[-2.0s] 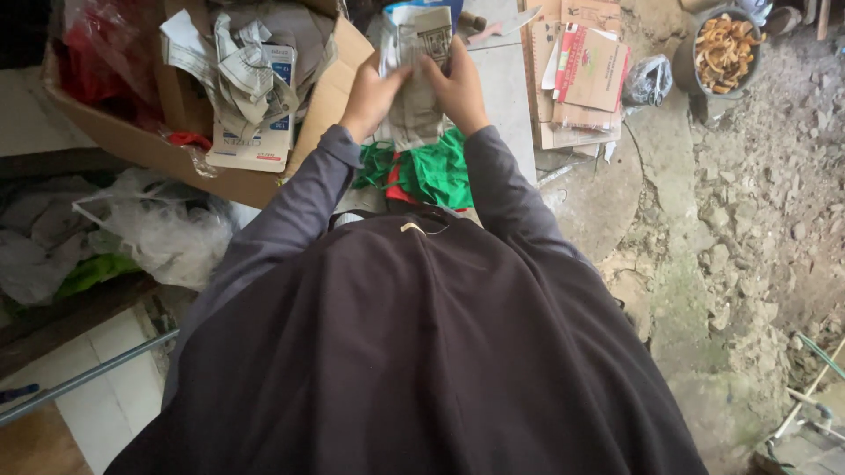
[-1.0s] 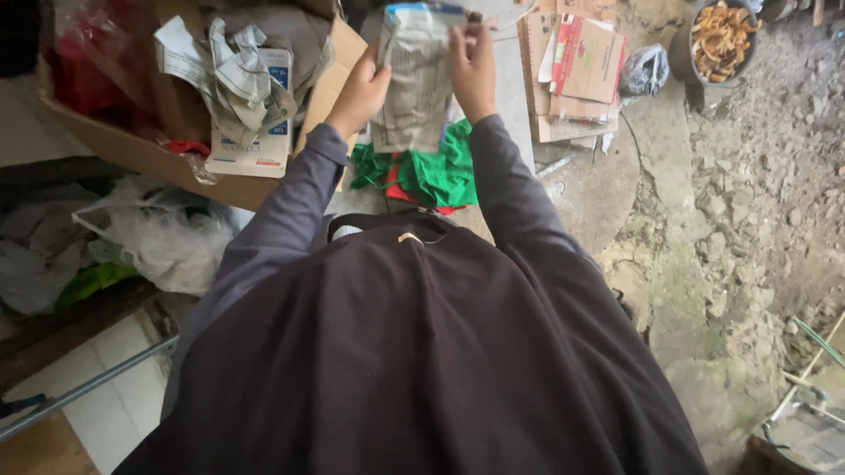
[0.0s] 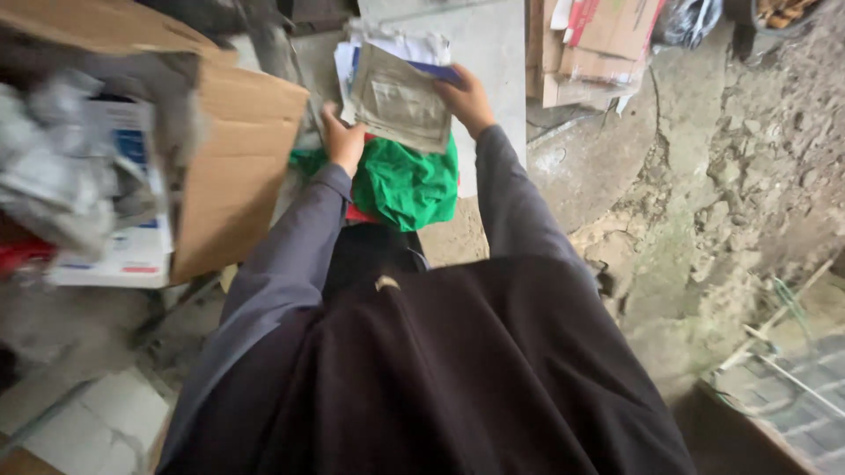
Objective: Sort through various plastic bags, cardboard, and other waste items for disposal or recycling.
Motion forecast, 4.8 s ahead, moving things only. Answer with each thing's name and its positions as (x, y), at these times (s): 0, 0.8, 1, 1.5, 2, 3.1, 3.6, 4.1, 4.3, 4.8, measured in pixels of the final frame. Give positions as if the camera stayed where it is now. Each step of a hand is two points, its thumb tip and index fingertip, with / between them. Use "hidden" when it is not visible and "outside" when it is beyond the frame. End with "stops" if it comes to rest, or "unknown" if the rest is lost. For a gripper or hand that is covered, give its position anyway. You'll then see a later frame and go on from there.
worn printed paper sheet: (401, 100) (410, 74) (404, 68) (404, 68) (404, 68) (404, 68) (404, 68) hidden hidden hidden
crumpled printed paper leaflet: (55, 145) (55, 145) (55, 145) (55, 145) (47, 141) outside (145, 194) (359, 96) (399, 103) (374, 89)
left hand: (365, 120)/(345, 101) (391, 107)/(404, 63) (403, 97)/(398, 51) (245, 156)/(245, 135) (89, 170)/(42, 160) outside (74, 171)/(67, 134) (296, 92)/(300, 67) (360, 97)/(360, 80) (342, 102)/(319, 66)
right hand: (437, 83)/(437, 77) (425, 109)/(415, 68) (423, 100)/(416, 57) (282, 137)/(260, 114) (98, 161)/(55, 124) outside (164, 161)/(143, 145) (434, 63)/(434, 58) (460, 82)/(455, 81) (416, 69)/(415, 63)

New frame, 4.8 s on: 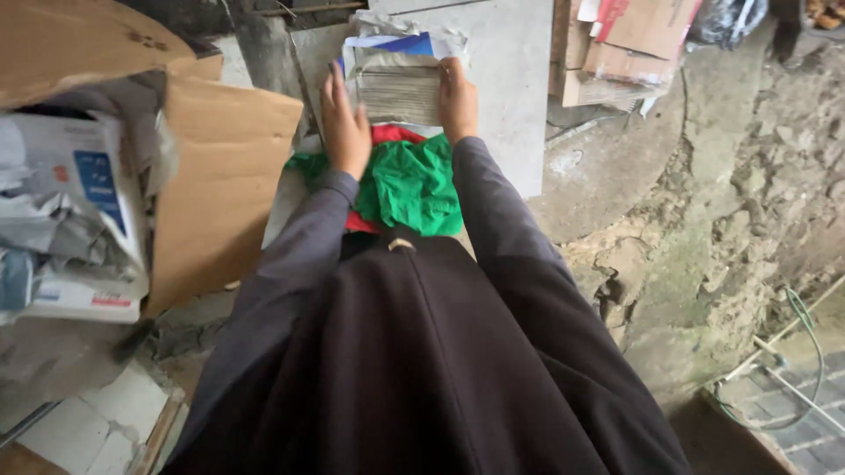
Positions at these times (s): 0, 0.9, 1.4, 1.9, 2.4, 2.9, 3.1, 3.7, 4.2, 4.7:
crumpled printed paper leaflet: (397, 92) (399, 88) (377, 85) (377, 85) (377, 85) (377, 85) (377, 85) (377, 85) (377, 85) hidden
crumpled grayish printed paper leaflet: (26, 222) (26, 222) (26, 222) (26, 222) outside outside outside (39, 167) (348, 108) (414, 131)
left hand: (363, 105)/(342, 67) (373, 100)/(363, 62) (378, 144)/(380, 128) (15, 276)/outside outside outside outside (33, 238)/outside (214, 73)/(215, 57) (364, 103)/(341, 70)
right hand: (443, 72)/(442, 65) (430, 121)/(419, 103) (394, 111)/(380, 87) (96, 195)/(47, 187) outside outside outside outside/(16, 112) (439, 113)/(443, 105) (484, 116)/(488, 115)

